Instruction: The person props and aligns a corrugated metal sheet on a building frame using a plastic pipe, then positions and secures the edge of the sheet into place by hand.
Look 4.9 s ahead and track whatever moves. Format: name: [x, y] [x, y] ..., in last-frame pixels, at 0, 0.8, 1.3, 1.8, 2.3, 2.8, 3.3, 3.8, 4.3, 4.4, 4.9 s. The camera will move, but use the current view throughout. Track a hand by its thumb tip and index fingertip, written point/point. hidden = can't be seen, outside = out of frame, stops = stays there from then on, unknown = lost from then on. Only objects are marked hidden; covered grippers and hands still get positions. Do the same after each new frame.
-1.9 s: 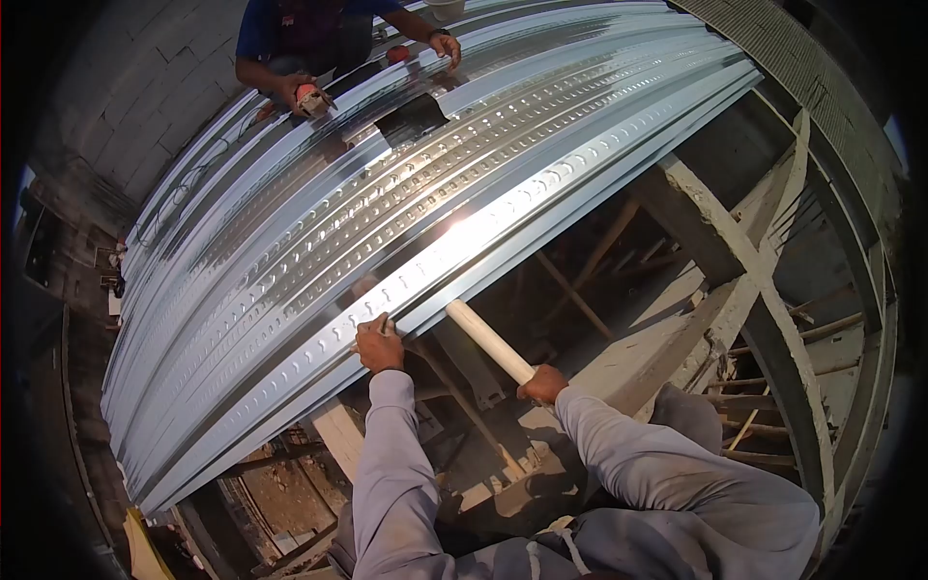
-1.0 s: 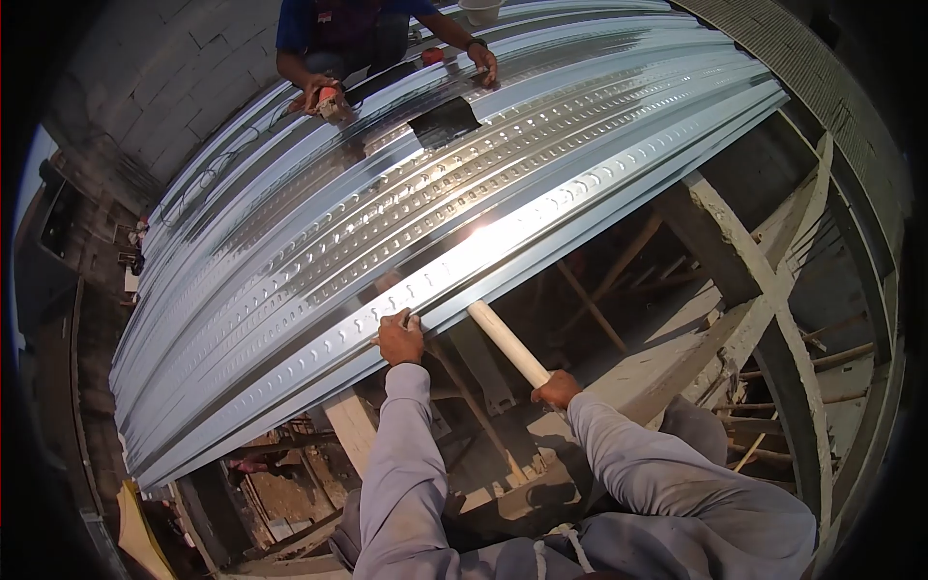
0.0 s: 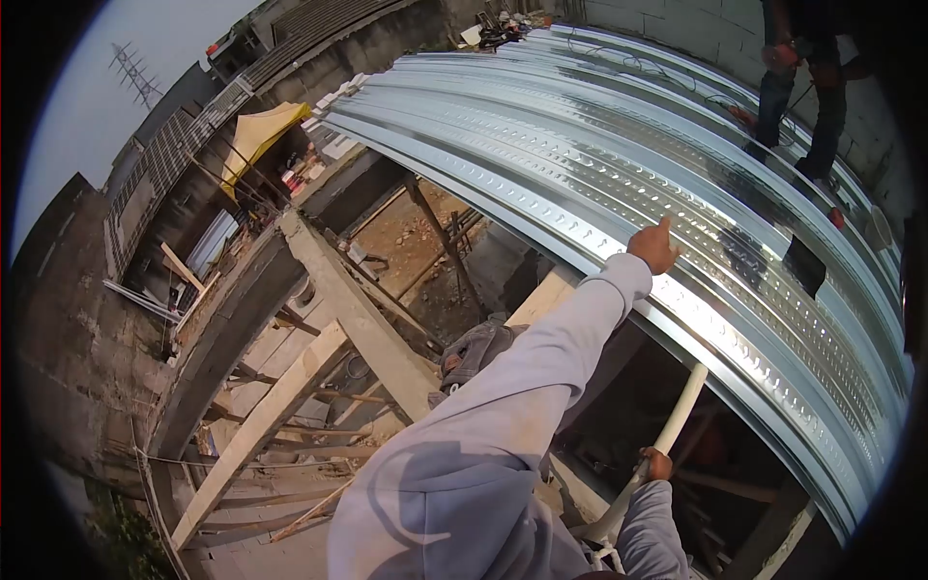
white plastic pipe: [668, 434] [669, 439] [673, 430] [673, 428] [676, 426] [666, 426] [665, 430] [669, 420] [649, 443] [648, 446] [633, 436]
corrugated metal sheet with square cutout: [682, 232] [719, 264] [741, 266] [739, 269] [739, 267] [750, 277] [745, 276] [745, 276] [745, 276] [745, 276] [737, 270]
left hand: [677, 252]/[664, 220] [648, 285]/[619, 270] [624, 277]/[617, 287] [611, 273]/[618, 279] [613, 274]/[620, 275] [617, 276]/[619, 283] [667, 382]/[651, 394] [682, 426]/[674, 428] [676, 427]/[659, 408] [675, 431]/[658, 413] [653, 437]/[643, 437]
right hand: [648, 452]/[644, 452] [648, 452]/[646, 453] [649, 451]/[646, 454] [649, 452]/[646, 453] [651, 449]/[665, 455] [640, 450]/[647, 453] [641, 449]/[639, 451] [641, 448]/[637, 447] [585, 504]/[615, 505] [584, 506]/[605, 509] [570, 497]/[582, 499]

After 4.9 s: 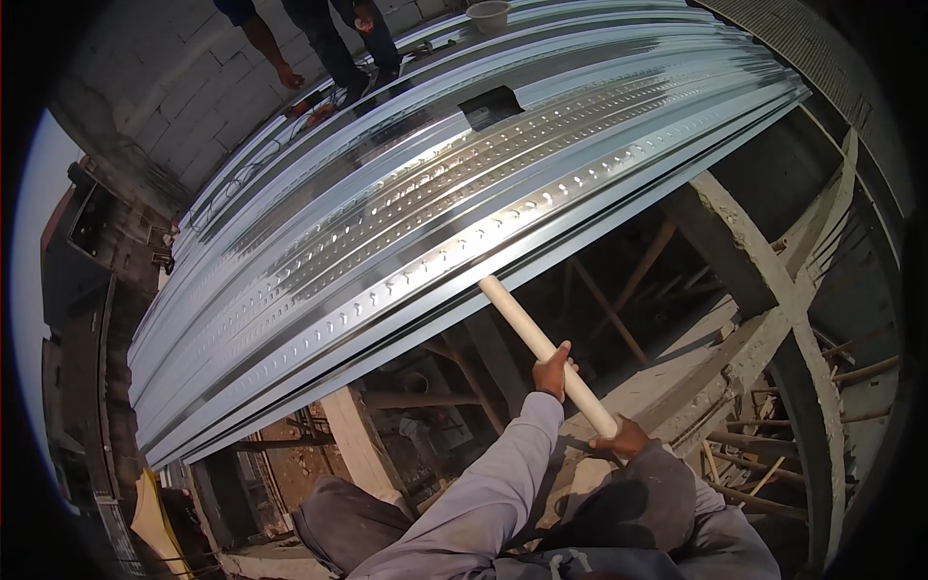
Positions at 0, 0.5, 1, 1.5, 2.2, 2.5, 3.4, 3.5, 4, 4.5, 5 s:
white plastic pipe: [557, 364] [552, 364] [545, 385] [534, 386] [518, 390] [506, 379] [556, 407] [565, 407] [572, 420] [582, 459] [576, 468]
corrugated metal sheet with square cutout: [442, 186] [436, 190] [428, 200] [421, 209] [406, 214] [389, 234] [417, 257] [417, 257] [434, 236] [467, 218] [457, 218]
left hand: [567, 344]/[563, 353] [563, 349]/[557, 357] [542, 363]/[553, 367] [542, 375]/[535, 376] [528, 381]/[518, 384] [519, 394]/[524, 392] [529, 399]/[539, 406] [493, 393]/[509, 396] [340, 385]/[349, 374] [336, 383]/[356, 370] [339, 387]/[359, 374]
right hand: [597, 446]/[605, 431] [600, 447]/[613, 427] [586, 463]/[588, 461] [578, 473]/[587, 455] [556, 486]/[572, 470] [560, 474]/[563, 470] [613, 503]/[626, 488] [603, 503]/[619, 484] [605, 518]/[617, 507] [612, 526]/[631, 516] [609, 536]/[627, 529]

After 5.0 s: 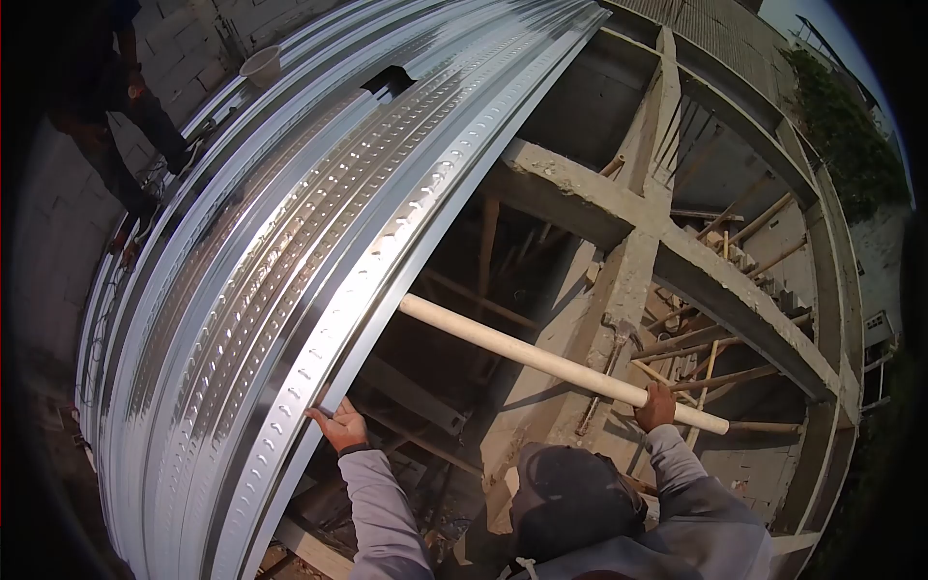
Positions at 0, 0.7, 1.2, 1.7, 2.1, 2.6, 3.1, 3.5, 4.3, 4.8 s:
white plastic pipe: [566, 370] [564, 359] [565, 351] [540, 354] [515, 358] [476, 362] [507, 336] [544, 311] [551, 316] [542, 308]
corrugated metal sheet with square cutout: [355, 193] [332, 208] [329, 215] [272, 280] [254, 304] [244, 329] [265, 304] [300, 274] [315, 253] [289, 286]
left hand: [304, 413]/[318, 390] [271, 468]/[282, 450] [285, 448]/[292, 428] [281, 437]/[296, 419] [268, 455]/[286, 448] [267, 460]/[284, 453] [264, 470]/[279, 465] [268, 460]/[282, 454] [277, 444]/[288, 437] [281, 438]/[294, 435]

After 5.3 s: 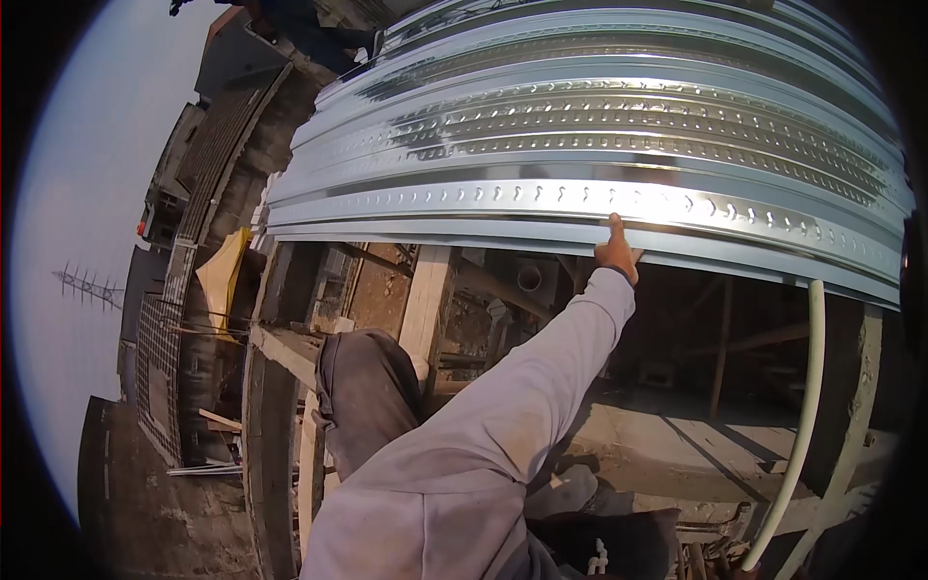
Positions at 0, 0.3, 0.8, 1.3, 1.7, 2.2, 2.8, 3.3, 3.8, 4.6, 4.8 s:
white plastic pipe: [803, 432] [798, 431] [797, 425] [797, 423] [799, 431] [780, 463] [651, 483] stops
corrugated metal sheet with square cutout: [740, 148] [725, 150] [706, 147] [715, 149] [729, 152] [694, 147] [670, 133] [658, 132] [519, 134] [460, 165] [542, 135]
left hand: [615, 215]/[621, 233] [617, 213]/[625, 237] [627, 214]/[632, 239] [623, 213]/[633, 238] [628, 225]/[641, 247] [484, 222]/[493, 237] [429, 205]/[444, 209] [431, 207]/[443, 203] [419, 205]/[435, 225] [363, 190]/[361, 196] [334, 153]/[331, 150]
right hand: [743, 539]/[759, 548] [742, 537]/[758, 546] [743, 538]/[760, 546] [742, 543]/[756, 552] [744, 551]/[758, 561] [756, 544]/[771, 545] [697, 490]/[720, 499] [573, 287]/[601, 279] [520, 299]/[541, 287] [537, 224]/[553, 236] [552, 221]/[572, 227]

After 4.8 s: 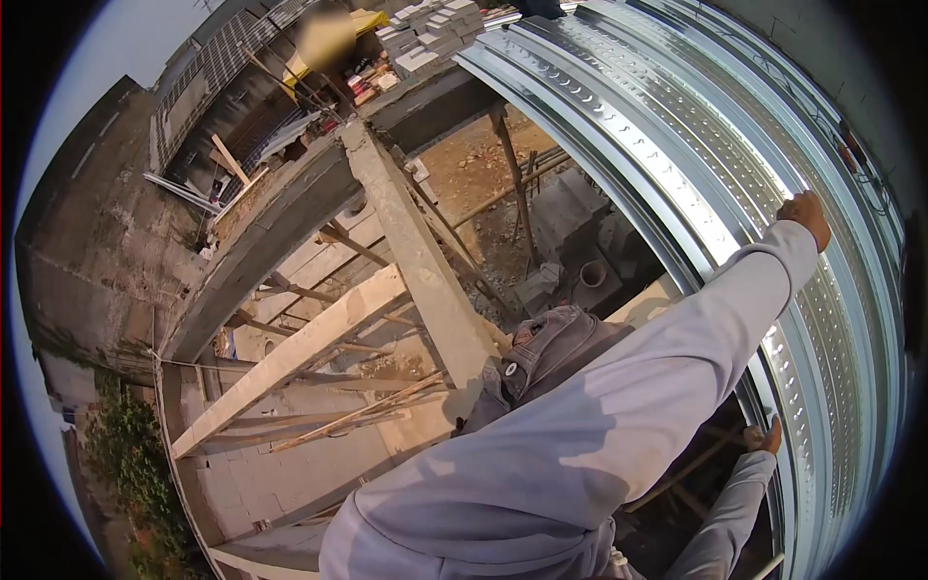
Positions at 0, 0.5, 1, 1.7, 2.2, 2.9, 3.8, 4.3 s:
corrugated metal sheet with square cutout: [826, 362] [845, 379] [814, 346] [817, 343] [819, 347] [820, 345] [819, 334] [821, 336]
left hand: [813, 236]/[805, 215] [866, 291]/[862, 274] [754, 302]/[740, 283] [720, 292]/[714, 276] [719, 292]/[712, 278] [715, 289]/[709, 275] stops

